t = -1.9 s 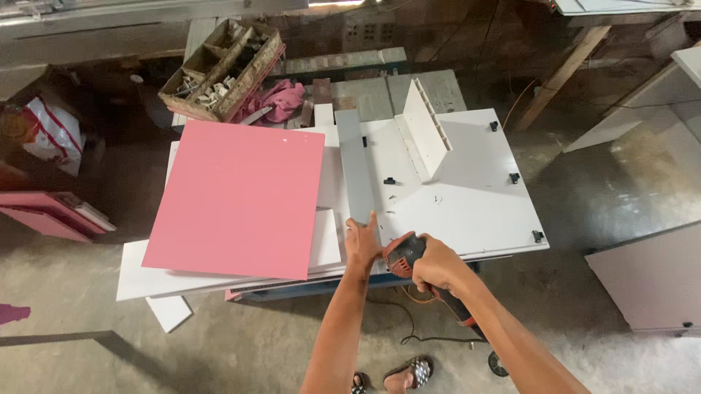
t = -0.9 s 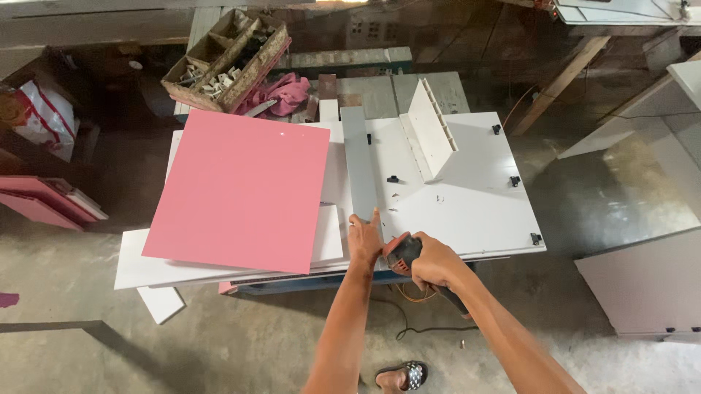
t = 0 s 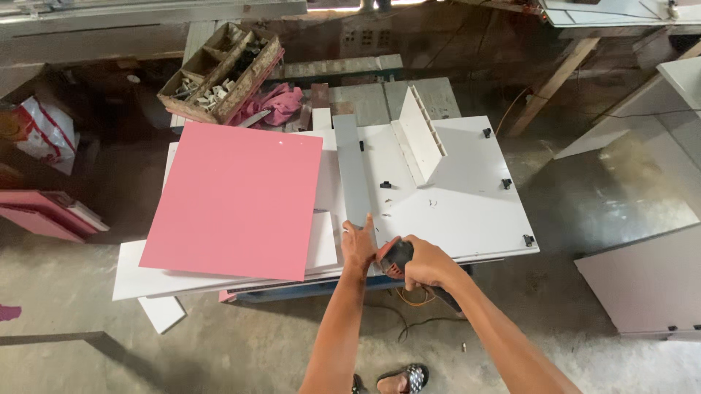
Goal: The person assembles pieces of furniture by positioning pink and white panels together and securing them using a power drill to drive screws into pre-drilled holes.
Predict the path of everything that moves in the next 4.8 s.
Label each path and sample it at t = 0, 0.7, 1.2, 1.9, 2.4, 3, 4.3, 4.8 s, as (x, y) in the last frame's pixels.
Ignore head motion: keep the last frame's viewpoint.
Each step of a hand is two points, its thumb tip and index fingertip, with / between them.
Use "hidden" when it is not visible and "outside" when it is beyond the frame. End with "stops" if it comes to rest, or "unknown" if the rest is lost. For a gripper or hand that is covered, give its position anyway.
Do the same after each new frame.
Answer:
red and black power drill: (399, 259) (446, 232) (517, 285) (493, 261) (468, 231) (430, 194) (397, 114) (417, 123)
small dark screw: (388, 200) (388, 200) hidden hidden (390, 189) (370, 164) (359, 103) (380, 107)
left hand: (377, 248)/(368, 216) (385, 255)/(365, 214) (375, 204)/(383, 198) (393, 207)/(392, 209) (386, 189)/(386, 196) (369, 159)/(373, 169) (362, 179)/(336, 148) (356, 190)/(333, 162)
right hand: (414, 289)/(402, 247) (491, 263)/(450, 214) (531, 311)/(506, 302) (511, 286)/(495, 263) (479, 258)/(476, 225) (437, 218)/(445, 196) (399, 134)/(403, 114) (421, 142)/(422, 123)

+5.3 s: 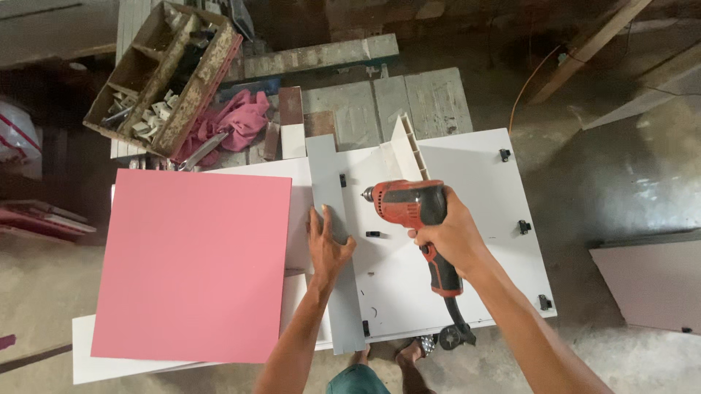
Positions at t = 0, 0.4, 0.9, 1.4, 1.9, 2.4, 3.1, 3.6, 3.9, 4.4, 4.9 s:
red and black power drill: (411, 205) (378, 183) (366, 174) (360, 174) (352, 171) (343, 166) (345, 170) (342, 173) (341, 169) (348, 153) (532, 282)
small dark screw: (357, 193) (334, 189) hidden hidden hidden hidden hidden hidden hidden hidden hidden
left hand: (351, 237)/(326, 205) (355, 236)/(328, 203) (357, 237)/(330, 206) (356, 238)/(329, 206) (355, 239)/(329, 207) (355, 238)/(333, 206) (355, 239)/(333, 207) (355, 236)/(333, 206) (355, 238)/(333, 208) (356, 239)/(333, 208) (365, 239)/(374, 242)
right hand: (415, 241)/(418, 200) (383, 217)/(389, 185) (367, 208)/(376, 172) (362, 209)/(371, 169) (355, 205)/(364, 165) (353, 192)/(354, 176) (359, 200)/(363, 150) (355, 204)/(359, 151) (350, 202)/(356, 156) (371, 181)/(356, 125) (533, 320)/(534, 289)

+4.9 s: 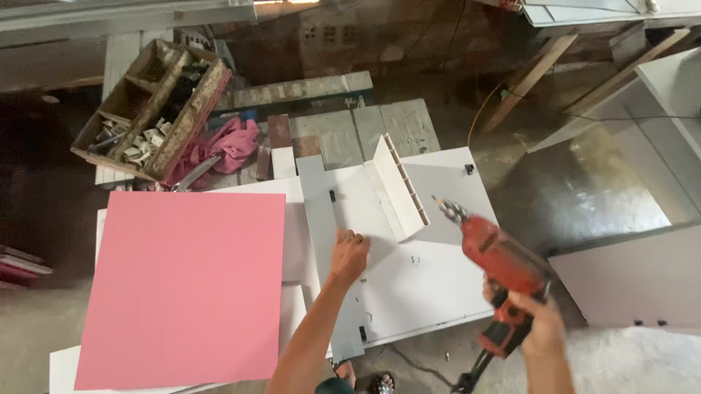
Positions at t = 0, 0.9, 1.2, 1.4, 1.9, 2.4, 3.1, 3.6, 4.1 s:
red and black power drill: (504, 263) (465, 278) (464, 276) (465, 277) (465, 321) (450, 343) (448, 359) (438, 322) (398, 277)
small dark screw: (363, 280) (363, 280) (363, 280) (365, 282) (371, 285) (369, 294) (368, 308) (357, 283) (343, 274)
left hand: (353, 247)/(362, 249) (343, 253)/(340, 253) (347, 259)/(346, 248) (362, 278)/(363, 277) (371, 290)/(373, 286) (364, 286)/(371, 294) (366, 299)/(373, 308) (344, 253)/(319, 249) (352, 252)/(323, 236)
right hand: (509, 294)/(506, 270) (465, 299)/(458, 286) (464, 298)/(458, 285) (464, 297)/(457, 285) (473, 352)/(459, 330) (465, 373)/(464, 343) (456, 391)/(469, 352) (441, 360)/(449, 320) (403, 310)/(409, 265)

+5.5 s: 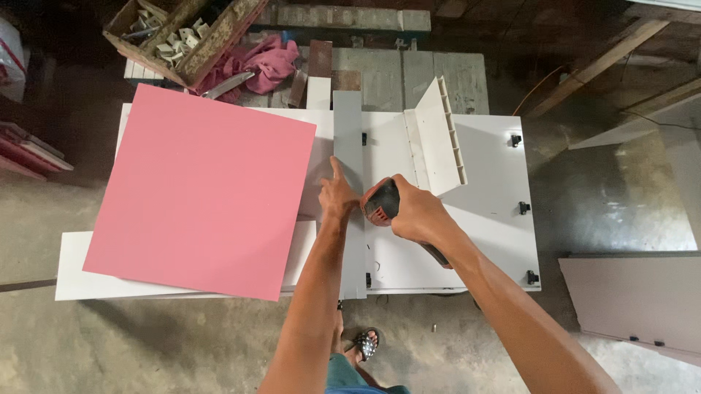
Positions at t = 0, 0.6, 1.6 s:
red and black power drill: (386, 204) (384, 204) (437, 177)
right hand: (402, 231)/(394, 190) (406, 233)/(394, 192) (483, 204)/(438, 155)

